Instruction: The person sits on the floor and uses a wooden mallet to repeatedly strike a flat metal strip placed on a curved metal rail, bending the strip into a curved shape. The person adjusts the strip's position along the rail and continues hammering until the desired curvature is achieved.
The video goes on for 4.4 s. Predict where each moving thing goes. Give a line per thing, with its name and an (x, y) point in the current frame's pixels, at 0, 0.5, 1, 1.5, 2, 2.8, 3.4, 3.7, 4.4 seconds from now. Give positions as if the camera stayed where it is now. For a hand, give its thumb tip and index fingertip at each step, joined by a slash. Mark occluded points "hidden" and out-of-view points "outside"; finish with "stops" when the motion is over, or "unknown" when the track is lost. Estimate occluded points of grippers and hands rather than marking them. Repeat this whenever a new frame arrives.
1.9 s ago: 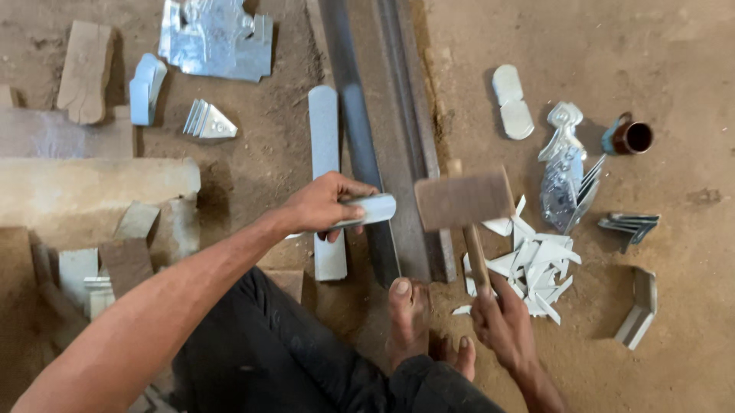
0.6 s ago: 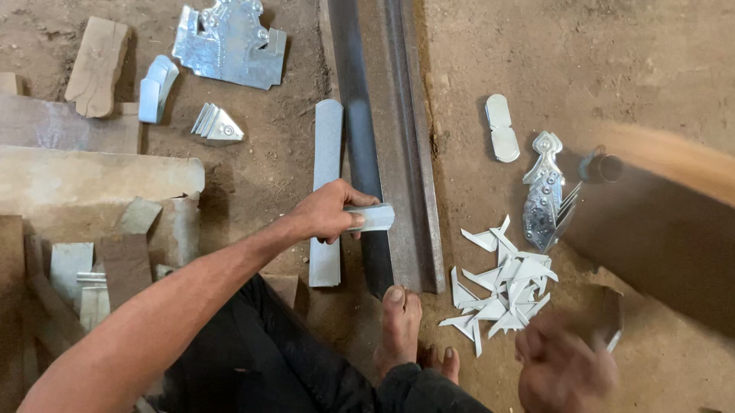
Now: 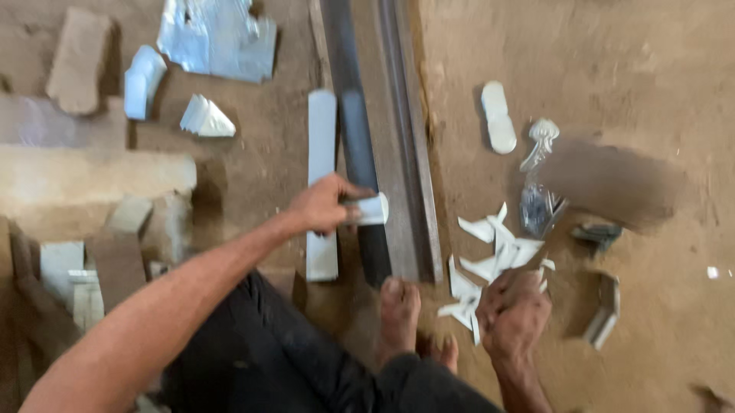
wooden mallet: (597, 193) (487, 225) (493, 229) (485, 230) (434, 216) (385, 194) (497, 235) (451, 218) (683, 137)
short folded metal strip: (363, 210) (410, 303) (383, 212) (386, 207) (376, 207) (392, 200) (389, 199) (386, 200) (394, 195)
left hand: (355, 213)/(372, 194) (387, 314)/(399, 305) (356, 217)/(363, 206) (357, 213)/(362, 197) (361, 202)/(359, 192) (365, 199)/(356, 194) stops
right hand: (516, 280)/(490, 301) (471, 307)/(466, 294) (423, 199)/(418, 199) (473, 289)/(496, 279) (450, 311)/(448, 312) (440, 280)/(449, 289) (467, 298)/(468, 302) (453, 289)/(457, 286) (605, 286)/(566, 311)

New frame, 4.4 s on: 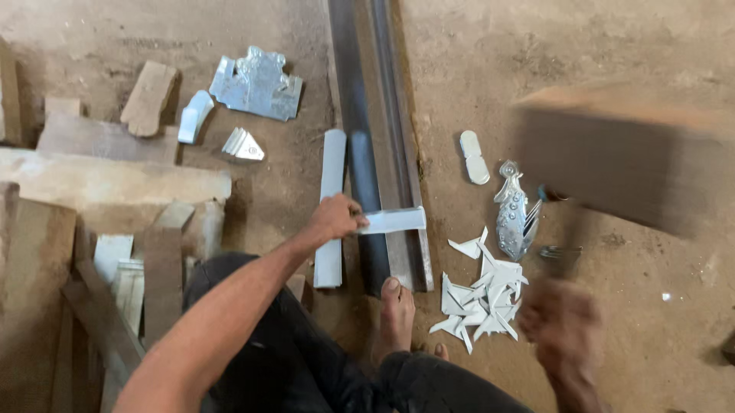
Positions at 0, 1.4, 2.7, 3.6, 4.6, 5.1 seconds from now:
wooden mallet: (603, 170) (428, 200) (454, 224) stops
short folded metal strip: (390, 220) (357, 220) (457, 300) (575, 307) (579, 320) (579, 320)
stack of long metal strips: (331, 195) (331, 195) (331, 195) (331, 195) (342, 189) (313, 117)
left hand: (367, 223)/(361, 218) (338, 221)/(322, 224) (398, 284)/(409, 298) (291, 179)/(279, 174) (340, 197)/(319, 176) (344, 152)/(332, 135)
right hand: (561, 281)/(535, 308) (431, 285)/(421, 309) (445, 295)/(450, 284) (552, 315)/(576, 310) (433, 274)/(445, 260) unknown

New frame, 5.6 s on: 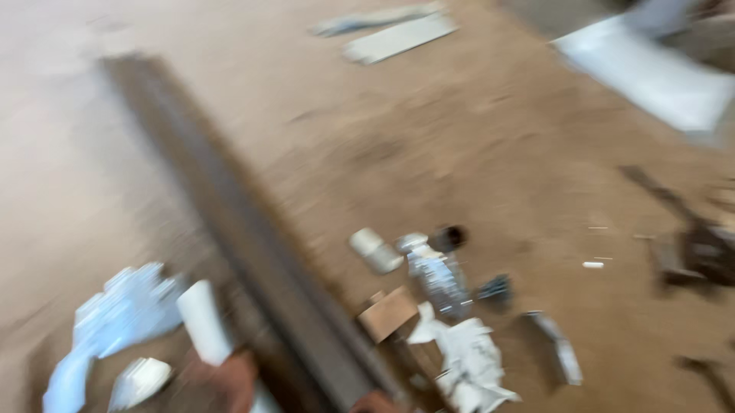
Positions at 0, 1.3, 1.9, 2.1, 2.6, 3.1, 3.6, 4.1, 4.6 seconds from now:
stack of long metal strips: (218, 344) (236, 384) (272, 381) (268, 387) (268, 388) (251, 399) outside outside outside
long round-tipped metal strip: hidden (207, 373) (207, 373) (207, 373) (207, 373) (207, 373) (207, 373) (216, 375) (224, 382)
left hand: (220, 359)/(190, 348) (267, 361)/(230, 322) (310, 383)/(269, 319) (306, 382)/(263, 319) (300, 384)/(273, 326) (285, 387)/(255, 328) (162, 401)/(124, 368) (205, 379)/(179, 339) (212, 381)/(179, 328)
right hand: outside/(363, 409) outside/(301, 406) outside outside outside outside outside/(242, 405) outside/(274, 378) outside/(280, 380)

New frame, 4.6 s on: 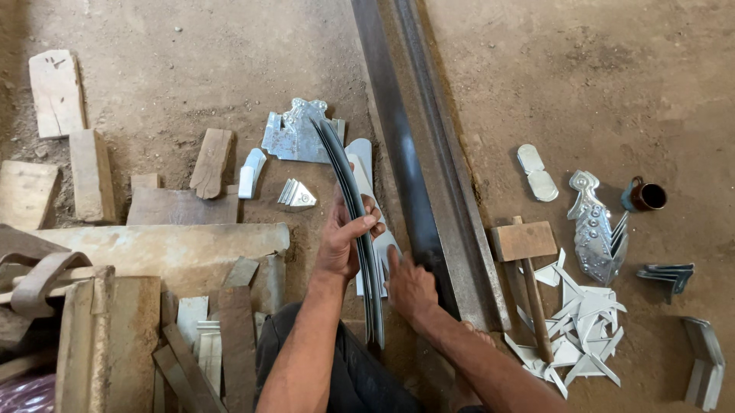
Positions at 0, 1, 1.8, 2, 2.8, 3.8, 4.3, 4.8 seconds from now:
stack of long metal strips: (362, 233) (352, 230) (370, 239) (383, 243) (392, 240) (417, 249) (407, 228) (453, 332)
long round-tipped metal strip: (377, 227) (392, 232) (416, 230) hidden hidden hidden hidden hidden
left hand: (372, 221)/(353, 166) (359, 214)/(342, 184) (380, 229)/(358, 184) (394, 232)/(381, 188) (404, 235)/(392, 192) (435, 241)/(410, 187) (465, 252)/(408, 191) (480, 330)/(473, 306)
right hand: (385, 284)/(398, 249) (410, 272)/(401, 250) (434, 297)/(433, 274) (409, 304)/(410, 276) (406, 334)/(407, 290) (434, 343)/(428, 297) (440, 328)/(440, 306) (442, 296)/(437, 282)

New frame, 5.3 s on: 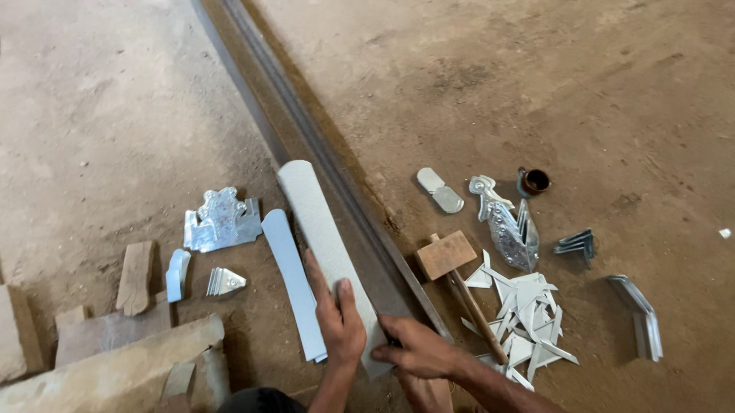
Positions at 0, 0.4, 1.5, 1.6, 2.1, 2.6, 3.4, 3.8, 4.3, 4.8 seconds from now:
wooden mallet: (447, 257) (447, 257) (447, 257) (447, 257) (458, 259) (459, 279) (446, 298) (470, 243) (467, 278) (422, 194)
long round-tipped metal strip: (330, 259) (330, 263) (334, 254) (333, 253) (321, 254) (328, 243) (333, 241) (331, 245) (359, 274) (367, 283)
left hand: (340, 283)/(306, 258) (330, 272)/(304, 253) (372, 316)/(349, 289) (365, 318)/(343, 289) (358, 320)/(337, 292) (367, 309)/(348, 280) (374, 306)/(352, 274) (376, 319)/(354, 288) (397, 346)/(369, 314) (329, 216)/(327, 220)
right hand: (376, 355)/(384, 343) (397, 319)/(397, 303) (382, 316)/(388, 315) (392, 310)/(397, 306) (490, 319)/(499, 317) (515, 366)/(509, 366) (502, 357)/(502, 354) (488, 325)/(488, 338) (493, 355)/(501, 356) (442, 249)/(438, 267)

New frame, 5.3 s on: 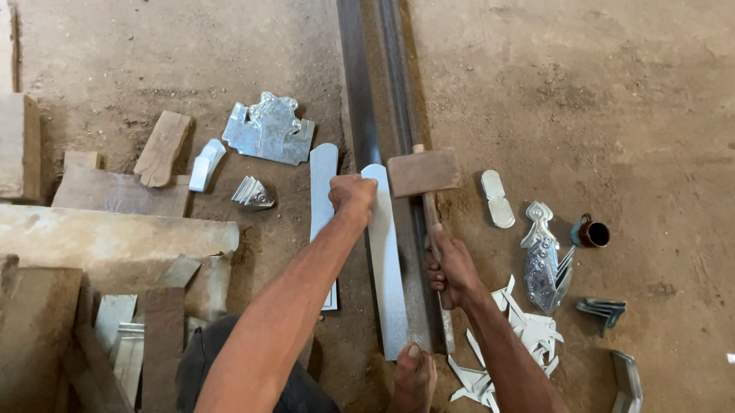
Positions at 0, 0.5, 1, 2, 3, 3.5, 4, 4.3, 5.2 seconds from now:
wooden mallet: (424, 177) (673, 271) (646, 217) (692, 360) (487, 284) outside (688, 355) (683, 359) (442, 234)
right hand: (438, 230)/(430, 252) (572, 273)/(524, 245) (483, 233)/(472, 228) (518, 287)/(505, 308) (495, 356)/(492, 362) (543, 392)/(518, 393) (551, 386)/(516, 390) (553, 375)/(511, 369) (449, 304)/(453, 327)

